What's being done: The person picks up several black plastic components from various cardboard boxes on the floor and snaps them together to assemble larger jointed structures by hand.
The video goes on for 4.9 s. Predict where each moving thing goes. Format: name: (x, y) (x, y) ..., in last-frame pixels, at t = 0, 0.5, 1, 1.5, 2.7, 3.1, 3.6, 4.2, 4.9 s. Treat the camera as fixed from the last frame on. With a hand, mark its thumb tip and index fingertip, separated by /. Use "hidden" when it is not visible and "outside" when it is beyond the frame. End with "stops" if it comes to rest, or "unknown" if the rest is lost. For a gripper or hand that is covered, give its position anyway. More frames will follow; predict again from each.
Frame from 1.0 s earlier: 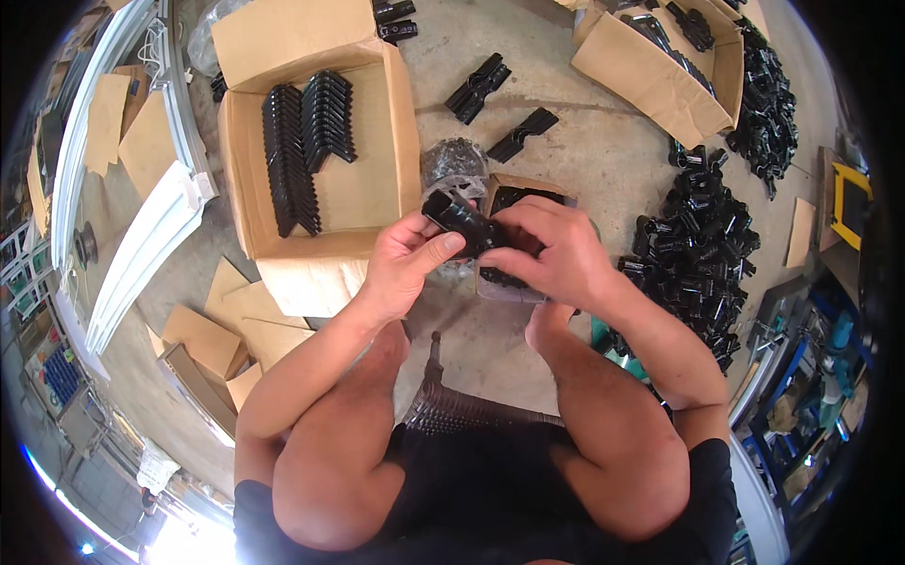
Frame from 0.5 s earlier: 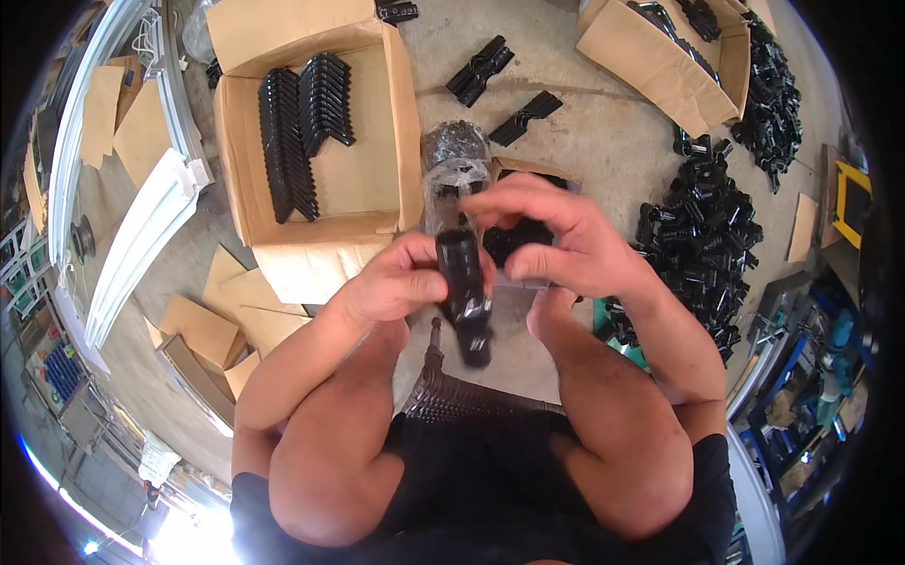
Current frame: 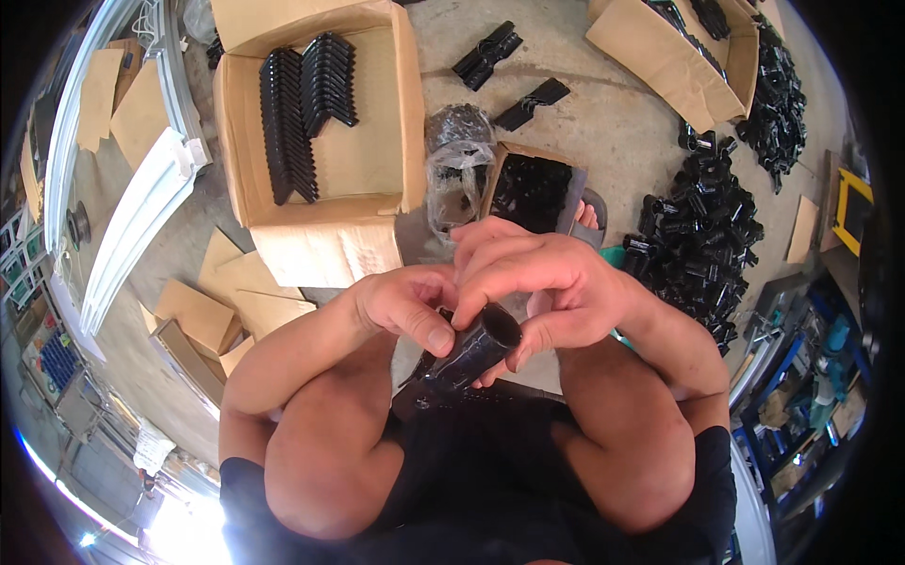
black T-shaped pipe joint: (461, 359) (498, 199) (489, 212) (468, 213) (474, 207) (473, 208) (479, 206) (479, 210) (484, 204)
small black bolt: hidden hidden hidden hidden (535, 209) (558, 197) (531, 194) (493, 210) hidden
left hand: (440, 349)/(505, 348) (489, 224)/(491, 178) (491, 219)/(499, 199) (468, 204)/(487, 197) (465, 224)/(463, 193) (467, 227)/(467, 193) stops
right hand: (520, 376)/(470, 322) (518, 194)/(519, 158) (505, 194)/(507, 174) (517, 169)/(509, 172) (551, 199)/(553, 201) (567, 181)/(558, 182) (537, 198)/(524, 179) (504, 216)/(496, 201) (504, 215)/(495, 170)

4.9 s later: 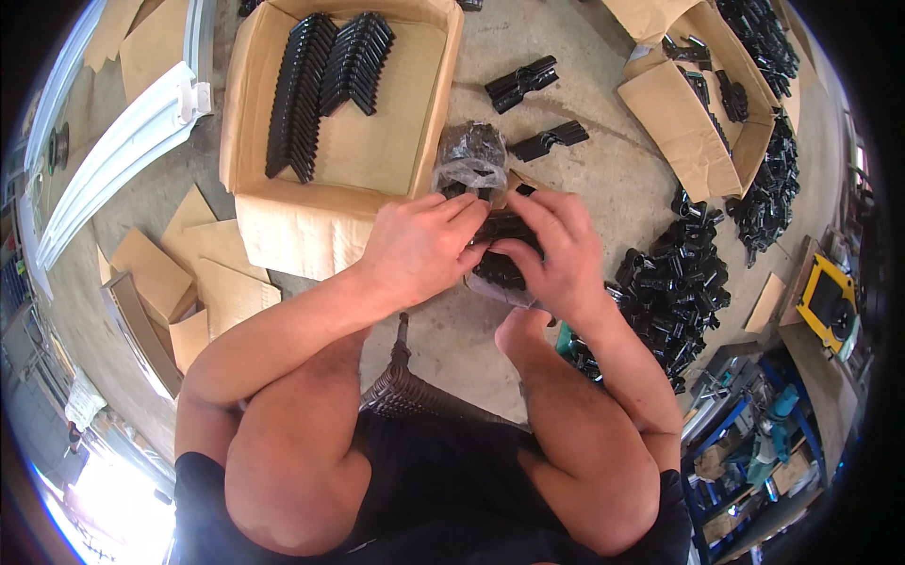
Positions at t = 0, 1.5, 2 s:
black T-shaped pipe joint: (495, 229) (423, 190) (423, 193)
small cardboard box of black fasteners: (515, 247) (522, 239) (584, 182)
left hand: (476, 246)/(483, 209) (413, 162)/(425, 153) (412, 165)/(423, 155)
right hand: (511, 244)/(517, 199) (546, 200)/(542, 190) (609, 157)/(599, 139)

